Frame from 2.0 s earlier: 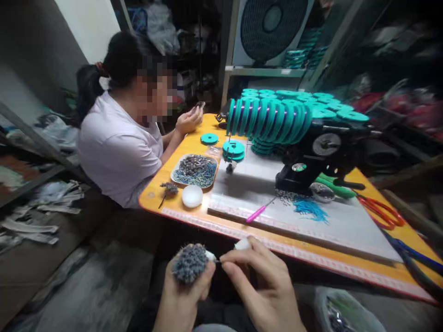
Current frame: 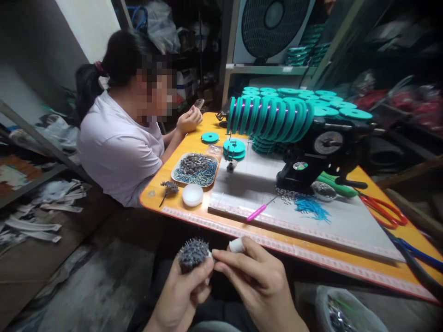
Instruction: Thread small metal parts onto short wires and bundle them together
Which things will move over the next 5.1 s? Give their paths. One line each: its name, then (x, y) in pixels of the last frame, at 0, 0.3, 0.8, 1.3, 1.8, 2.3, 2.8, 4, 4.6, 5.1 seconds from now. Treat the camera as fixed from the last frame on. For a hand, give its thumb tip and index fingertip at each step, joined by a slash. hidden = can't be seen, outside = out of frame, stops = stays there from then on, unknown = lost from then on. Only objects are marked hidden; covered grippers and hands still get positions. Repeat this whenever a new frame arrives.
dark grey spiky wire bundle: (193, 254) (190, 248) (237, 190) stops
small blue-grey wire bundle: hidden (173, 252) (217, 187) (191, 161) (181, 204) (182, 241) (187, 244) (176, 254) (178, 257) (177, 259)
short thin wire: hidden (210, 267) (230, 262) (229, 256) hidden hidden hidden hidden hidden hidden
left hand: (213, 257)/(201, 259) (204, 255)/(195, 255) (217, 190)/(222, 183) (197, 165)/(191, 166) (212, 205)/(207, 203) (214, 254)/(213, 249) (210, 245)/(211, 240) (218, 258)/(211, 257) (221, 259)/(213, 261) (211, 252)/(208, 262)
right hand: (223, 261)/(212, 253) (229, 268)/(224, 274) (241, 260)/(237, 260) (242, 257)/(238, 258) (233, 254)/(231, 255) (230, 262)/(228, 276) (231, 263)/(235, 282) (222, 263)/(216, 250) (229, 265)/(222, 257) (222, 267)/(214, 260)

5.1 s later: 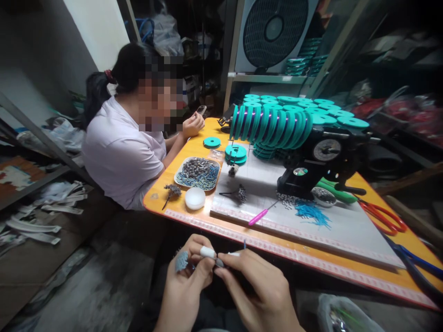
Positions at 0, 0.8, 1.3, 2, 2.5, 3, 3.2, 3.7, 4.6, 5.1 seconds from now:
dark grey spiky wire bundle: (174, 192) (174, 192) (174, 192) (174, 192) (164, 195) (200, 250) (203, 256) (190, 256) (188, 256) (196, 258)
small blue-grey wire bundle: (181, 261) (168, 262) (182, 269) (160, 247) (146, 205) (180, 266) (184, 268) (177, 267) hidden hidden
short thin wire: hidden hidden hidden hidden hidden hidden (219, 259) (211, 266) (209, 269) hidden
left hand: (214, 255)/(211, 266) (204, 262)/(195, 269) (210, 275)/(203, 282) (176, 225)/(180, 228) (165, 201)/(162, 204) (204, 254)/(202, 266) (212, 261)/(207, 265) (211, 256)/(197, 271) (205, 258)/(192, 275) (210, 260)/(204, 266)
right hand: (225, 270)/(218, 263) (228, 285)/(204, 260) (234, 270)/(226, 270) (223, 270)/(214, 273) (223, 269)/(218, 271) (225, 257)/(219, 259) (227, 260)/(221, 265) (225, 268)/(214, 262) (223, 272)/(210, 267) (220, 272)/(212, 259)

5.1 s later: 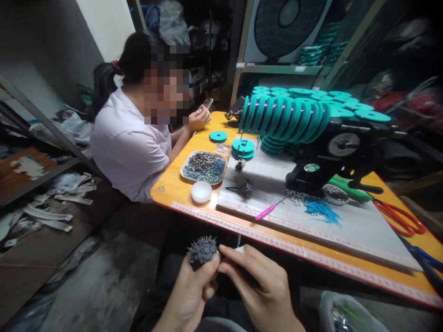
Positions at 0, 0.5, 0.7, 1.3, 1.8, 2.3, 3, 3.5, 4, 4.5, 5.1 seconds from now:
dark grey spiky wire bundle: (203, 250) (202, 248) (199, 251) (181, 184) (181, 188) stops
small blue-grey wire bundle: hidden hidden (179, 264) (169, 187) (186, 223) (211, 243) (212, 250) (213, 249) (210, 243) (213, 257) (211, 247)
short thin wire: hidden hidden hidden hidden (216, 247) (220, 245) (225, 244) (225, 252) (221, 254) hidden hidden
left hand: (217, 252)/(210, 257) (215, 257)/(209, 262) (206, 258)/(203, 257) (175, 190)/(177, 184) (192, 223)/(198, 231) (220, 243)/(221, 262) (214, 247)/(220, 270) (216, 247)/(220, 268) (216, 249)/(214, 257) (228, 263)/(223, 258) (215, 252)/(212, 265)
right hand: (226, 264)/(220, 251) (223, 267)/(222, 263) (220, 271)/(227, 284) (236, 248)/(231, 251) (225, 242)/(216, 242) (223, 242)/(216, 242) (235, 246)/(229, 247) (231, 249)/(225, 249) (228, 254)/(221, 253) (231, 262)/(222, 248) (227, 272)/(236, 288)

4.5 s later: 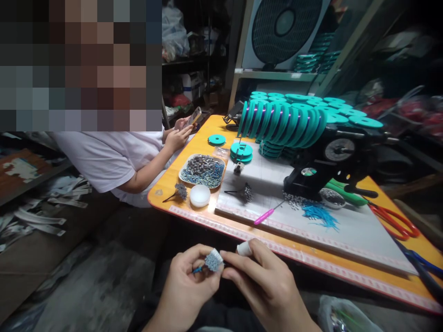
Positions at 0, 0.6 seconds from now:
small blue-grey wire bundle: (212, 263) (210, 253)
left hand: (227, 269)/(222, 263) (214, 258)/(211, 271)
right hand: (230, 268)/(221, 254) (227, 279)/(236, 296)

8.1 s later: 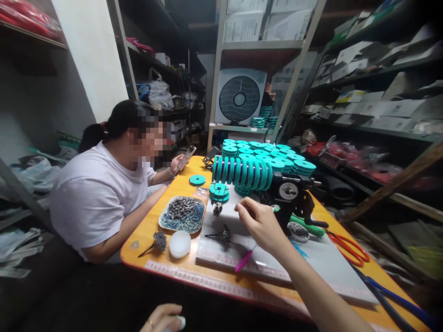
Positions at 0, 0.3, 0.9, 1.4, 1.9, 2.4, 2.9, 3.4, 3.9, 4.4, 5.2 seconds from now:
small blue-grey wire bundle: hidden hidden outside outside outside outside (159, 315) (184, 309) (164, 319) (152, 331) (160, 320)
short thin wire: hidden hidden hidden hidden hidden hidden (182, 310) (186, 314) (191, 319) (193, 314) (195, 307)
right hand: (237, 205)/(238, 217) (245, 215)/(239, 211) (236, 219)/(241, 236) (233, 325)/outside outside outside (196, 319)/(187, 325) (194, 302)/(188, 306) (203, 319)/(195, 314) (196, 246)/(193, 246) (209, 301)/(204, 307)

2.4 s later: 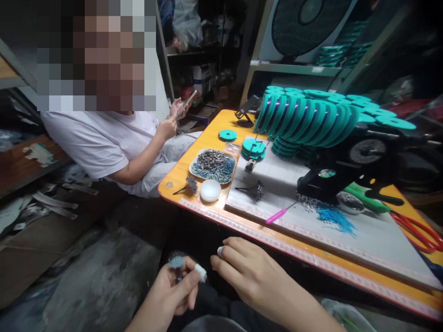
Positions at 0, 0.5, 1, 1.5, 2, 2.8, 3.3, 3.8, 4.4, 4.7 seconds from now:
small blue-grey wire bundle: (176, 263) (194, 239) (215, 240) (199, 244) (189, 249) (195, 243) (204, 256) (204, 257) (215, 259) (213, 256)
short thin wire: hidden (215, 241) (220, 245) (225, 250) (227, 247) (230, 243) (234, 257) (234, 258) (235, 266) hidden
left hand: (201, 267)/(196, 279) (203, 248)/(211, 253) (221, 246)/(227, 255) (213, 245)/(208, 262) (198, 246)/(197, 267) (204, 242)/(205, 264) (210, 252)/(211, 274) (211, 253)/(211, 275) (229, 257)/(221, 271) (229, 258)/(221, 274)
right hand: (222, 267)/(215, 264) (228, 251)/(221, 253) (228, 239)/(223, 240) (236, 252)/(229, 248) (229, 195)/(226, 194) (245, 241)/(239, 244) (253, 266)/(246, 265) (252, 265)/(247, 264) (243, 273)/(234, 264) (243, 271)/(235, 272)

